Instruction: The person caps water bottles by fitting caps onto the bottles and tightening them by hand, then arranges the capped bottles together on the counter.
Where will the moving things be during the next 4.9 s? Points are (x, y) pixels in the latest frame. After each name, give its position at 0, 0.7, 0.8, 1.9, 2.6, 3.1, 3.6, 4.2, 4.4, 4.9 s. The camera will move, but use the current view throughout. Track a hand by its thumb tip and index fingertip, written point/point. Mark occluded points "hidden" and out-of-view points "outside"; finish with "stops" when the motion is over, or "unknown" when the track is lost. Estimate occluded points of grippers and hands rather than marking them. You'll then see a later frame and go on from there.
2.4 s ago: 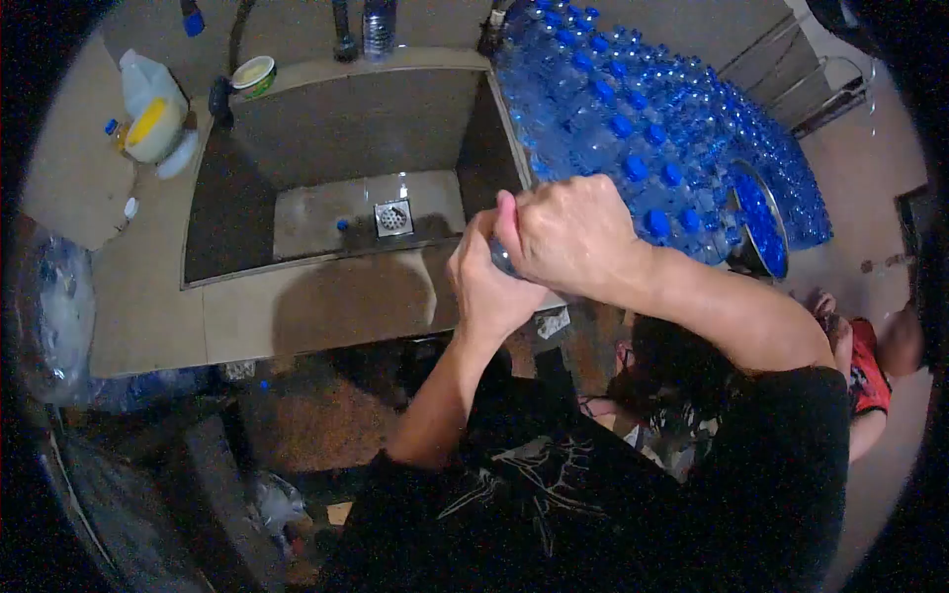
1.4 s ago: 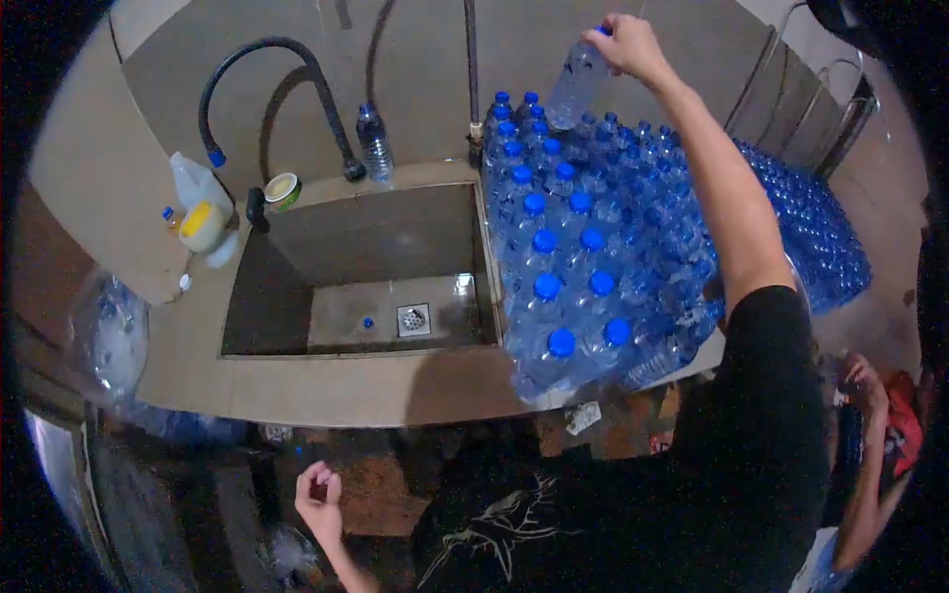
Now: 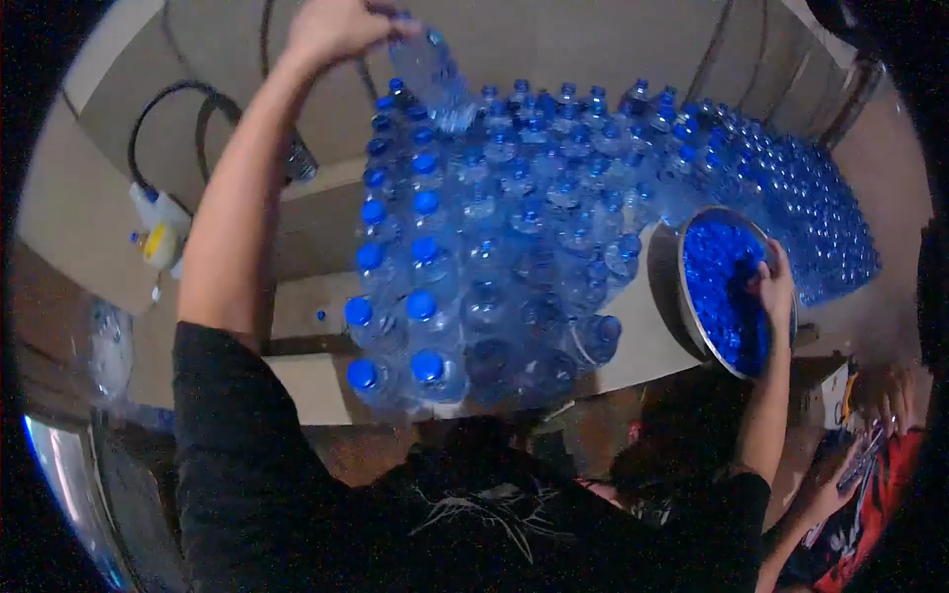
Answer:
clear plastic water bottle: (432, 74) (224, 389) (229, 385) (252, 356) (256, 373) (275, 378) (281, 381) (241, 274) (337, 56) (456, 103)
blue bottle cap: hidden (217, 320) (207, 332) (235, 334) (234, 360) (250, 362) (266, 364) (336, 205) (379, 138) (467, 34)
left hand: (415, 29)/(384, 13) (227, 364)/(214, 347) (232, 366)/(220, 347) (281, 378)/(270, 312) (294, 388)/(278, 336) (317, 385)/(291, 345) (316, 396)/(302, 348) (295, 374)/(255, 315) (267, 373)/(254, 339) (274, 399)/(265, 382)
right hand: (760, 265)/(762, 252) (225, 326)/(206, 305) (216, 344)/(202, 322) (221, 341)/(254, 332) (219, 367)/(248, 347) (250, 356)/(277, 358) (250, 371)/(285, 358) (201, 185)/(246, 171) outside (444, 49)/(472, 39)

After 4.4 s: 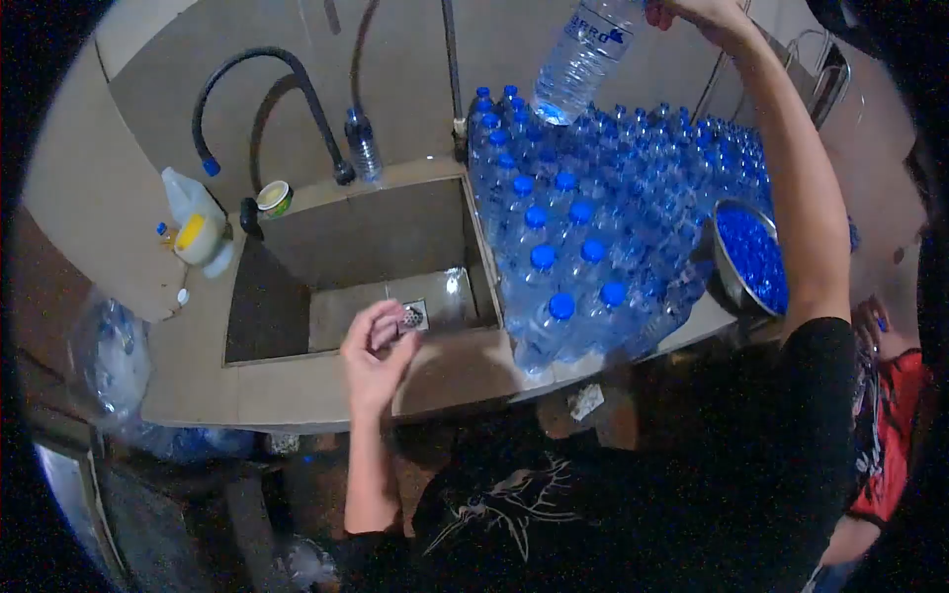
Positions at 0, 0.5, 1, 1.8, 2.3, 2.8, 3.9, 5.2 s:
clear plastic water bottle: (586, 56) (572, 111) hidden hidden hidden hidden hidden hidden
clear plastic water bottle: hidden hidden hidden (607, 93) (383, 348) (381, 345) (396, 331) (611, 86)
blue bottle cap: (546, 124) (584, 60) hidden hidden hidden hidden hidden hidden
blue bottle cap: hidden hidden hidden hidden (453, 248) (362, 300) hidden hidden
left hand: (419, 337)/(397, 304) (429, 364)/(416, 347) (545, 206)/(537, 173) (596, 45)/(579, 28) (380, 325)/(370, 306) (413, 337)/(404, 295) (430, 314)/(396, 290) (398, 388)/(385, 360)
right hand: outside (571, 68)/(582, 64) (631, 111)/(627, 101) (771, 236)/(774, 229) (459, 262)/(461, 236) (379, 309)/(358, 286) (377, 286)/(417, 294) (637, 12)/(648, 23)

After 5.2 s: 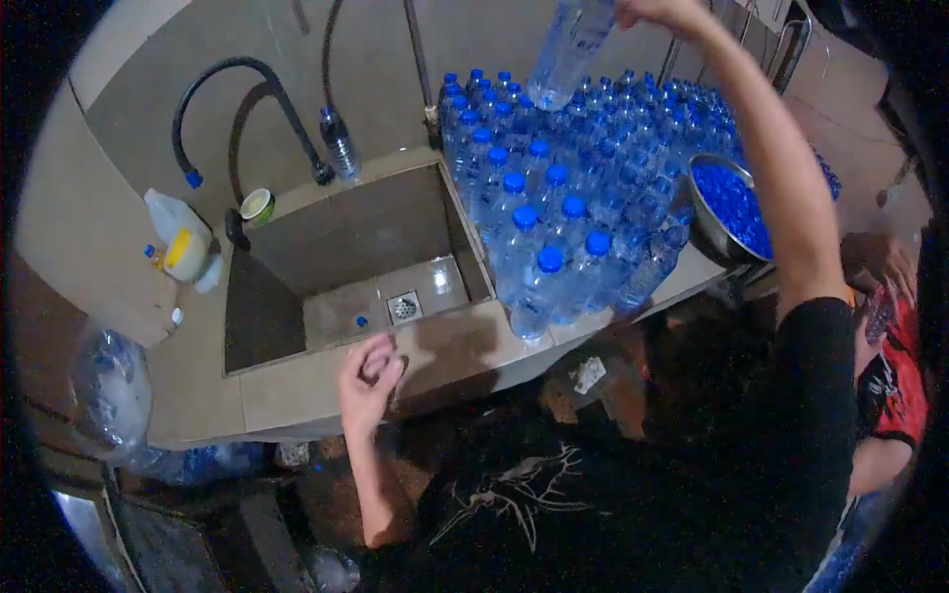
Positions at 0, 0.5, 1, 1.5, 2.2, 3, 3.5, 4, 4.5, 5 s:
clear plastic water bottle: (569, 50) (542, 135) hidden hidden hidden hidden hidden hidden hidden hidden
clear plastic water bottle: hidden hidden (588, 154) (571, 75) (400, 303) (336, 340) (340, 323) (350, 328) (396, 297) (554, 71)
blue bottle cap: hidden hidden hidden hidden hidden (398, 278) (433, 257) (436, 271) (439, 284) hidden
left hand: (399, 367)/(383, 341) (459, 261)/(438, 226) (579, 155)/(552, 138) outside (400, 290)/(387, 271) (425, 304)/(417, 271) (441, 306)/(390, 241) (425, 329)/(432, 280) (466, 307)/(425, 247) (375, 375)/(359, 351)
right hand: outside (538, 129)/(539, 114) (720, 212)/(724, 196) (732, 204)/(730, 203) (725, 165)/(725, 152) (385, 290)/(355, 286) (389, 286)/(430, 259) (386, 284)/(419, 268) (409, 302)/(415, 275) (605, 4)/(610, 13)

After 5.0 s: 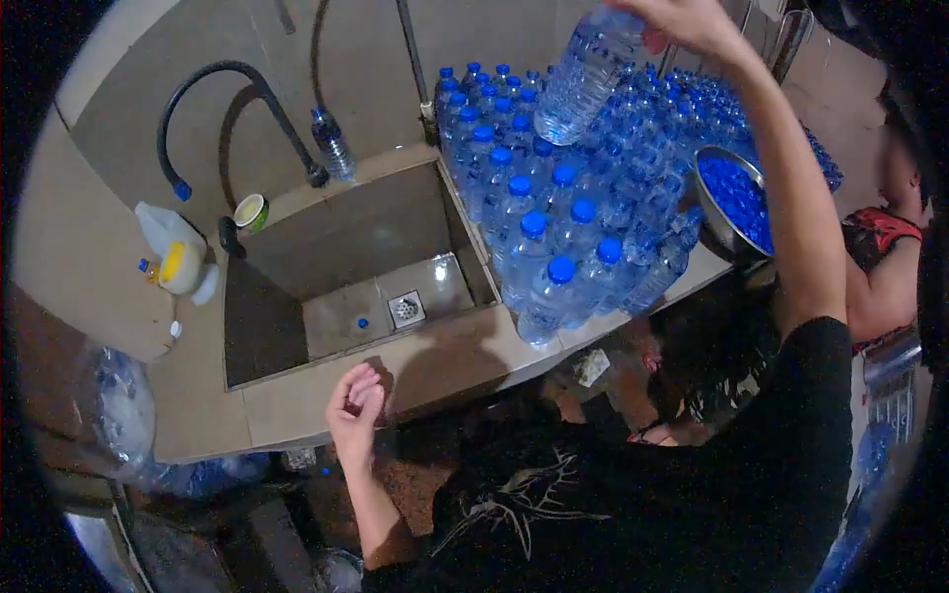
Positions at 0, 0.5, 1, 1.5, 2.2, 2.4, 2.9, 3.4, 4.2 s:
clear plastic water bottle: (584, 77) (573, 163) stops
clear plastic water bottle: (601, 182) (601, 182) (626, 157) (519, 179) (419, 339) (404, 350) (417, 323) (418, 331) (429, 318)
blue bottle cap: hidden hidden hidden hidden (394, 319) (386, 330) (412, 291) hidden hidden
left hand: (381, 390)/(363, 365) (578, 192)/(566, 158) (625, 138)/(607, 117) (476, 152)/(459, 118) (452, 333)/(441, 291) (448, 335)/(439, 298) (452, 325)/(397, 261) (459, 329)/(450, 274) (463, 321)/(447, 294)
right hand: outside/(624, 6) (563, 143)/(564, 131) (730, 221)/(729, 203) (733, 181)/(735, 175) (429, 313)/(390, 308) (416, 328)/(381, 319) (401, 302)/(427, 270) (395, 288)/(430, 277) (404, 309)/(427, 286)

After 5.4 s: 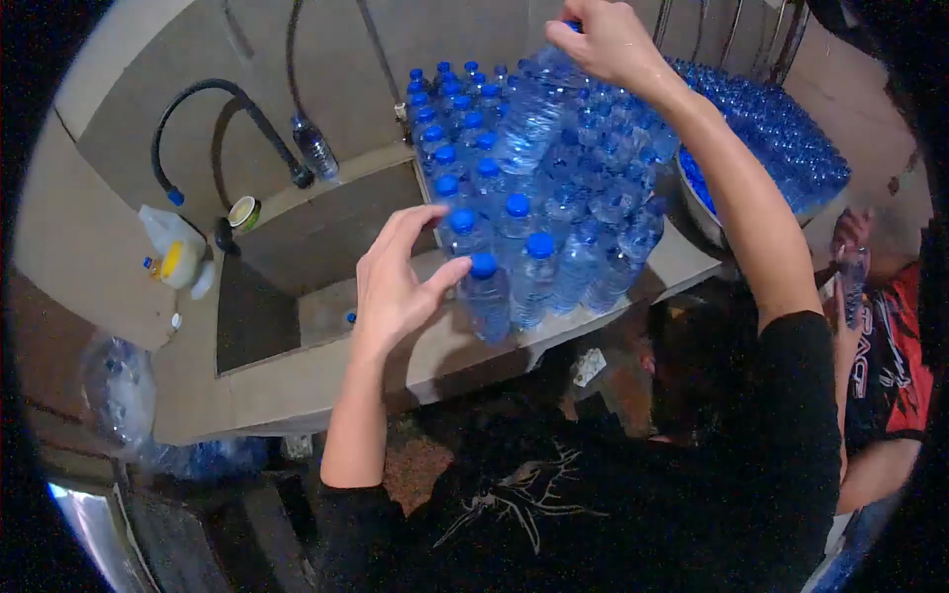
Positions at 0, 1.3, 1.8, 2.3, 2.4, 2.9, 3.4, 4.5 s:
clear plastic water bottle: (537, 110) (541, 171) stops
clear plastic water bottle: (560, 216) (560, 216) (560, 216) (579, 195) (593, 175) (355, 247) (330, 352) (340, 342)
blue bottle cap: (571, 28) (543, 147) stops
blue bottle cap: hidden hidden hidden hidden hidden hidden (342, 252) (320, 313)
left hand: (461, 263)/(440, 207) (427, 260)/(453, 238) (400, 210)/(377, 183) (580, 189)/(556, 164) (588, 141)/(556, 112) (309, 226)/(294, 190) (341, 324)/(321, 302) (368, 354)/(375, 309)
right hand: (556, 22)/(577, 31) (492, 347)/(508, 345) (723, 193)/(719, 191) (718, 195)/(724, 195) (719, 196)/(727, 197) (737, 174)/(742, 175) (379, 258)/(353, 233) (318, 325)/(344, 300)

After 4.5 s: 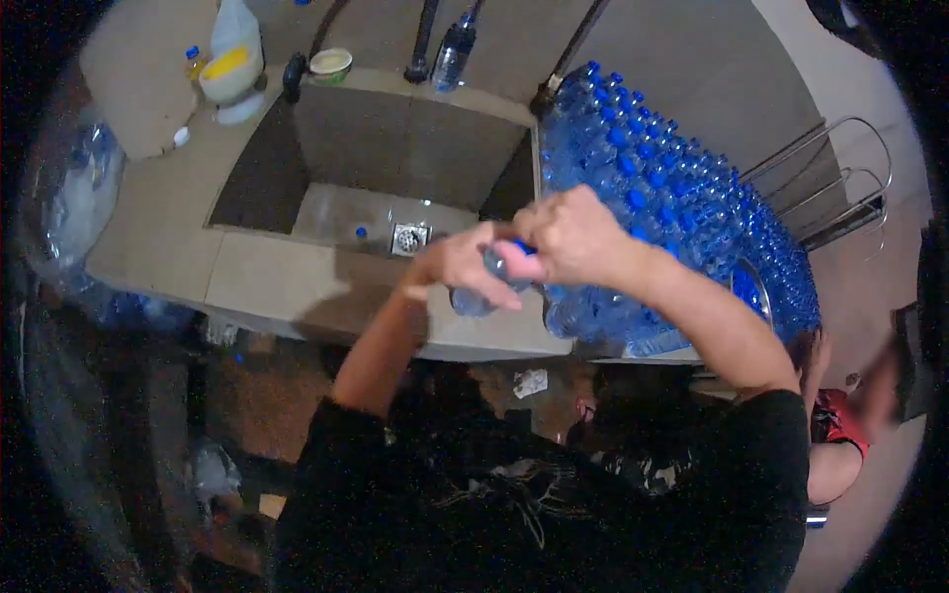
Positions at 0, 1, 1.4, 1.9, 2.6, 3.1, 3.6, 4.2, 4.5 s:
clear plastic water bottle: (486, 282) (510, 256) (489, 299) (491, 312) (746, 252) (720, 268) (704, 285) stops
clear plastic water bottle: (665, 313) (665, 313) (665, 313) (665, 313) (665, 313) (665, 313) (665, 318) (687, 373) (573, 324)
blue bottle cap: (525, 248) (528, 231) hidden hidden (801, 213) (744, 233) (691, 253) stops
left hand: (507, 308)/(525, 264) (540, 268)/(511, 224) (520, 318)/(549, 296) (540, 322)/(557, 275) (587, 308)/(592, 250) (614, 331)/(635, 269) (699, 317)/(706, 293) (749, 371)/(756, 339) (624, 318)/(626, 287)
right hand: (499, 255)/(528, 244) (514, 244)/(560, 246) (523, 249)/(545, 248) (540, 274)/(556, 256) (782, 209)/(776, 204) (736, 235)/(739, 228) (770, 264)/(770, 263) (728, 305)/(731, 302) (741, 303)/(739, 299)

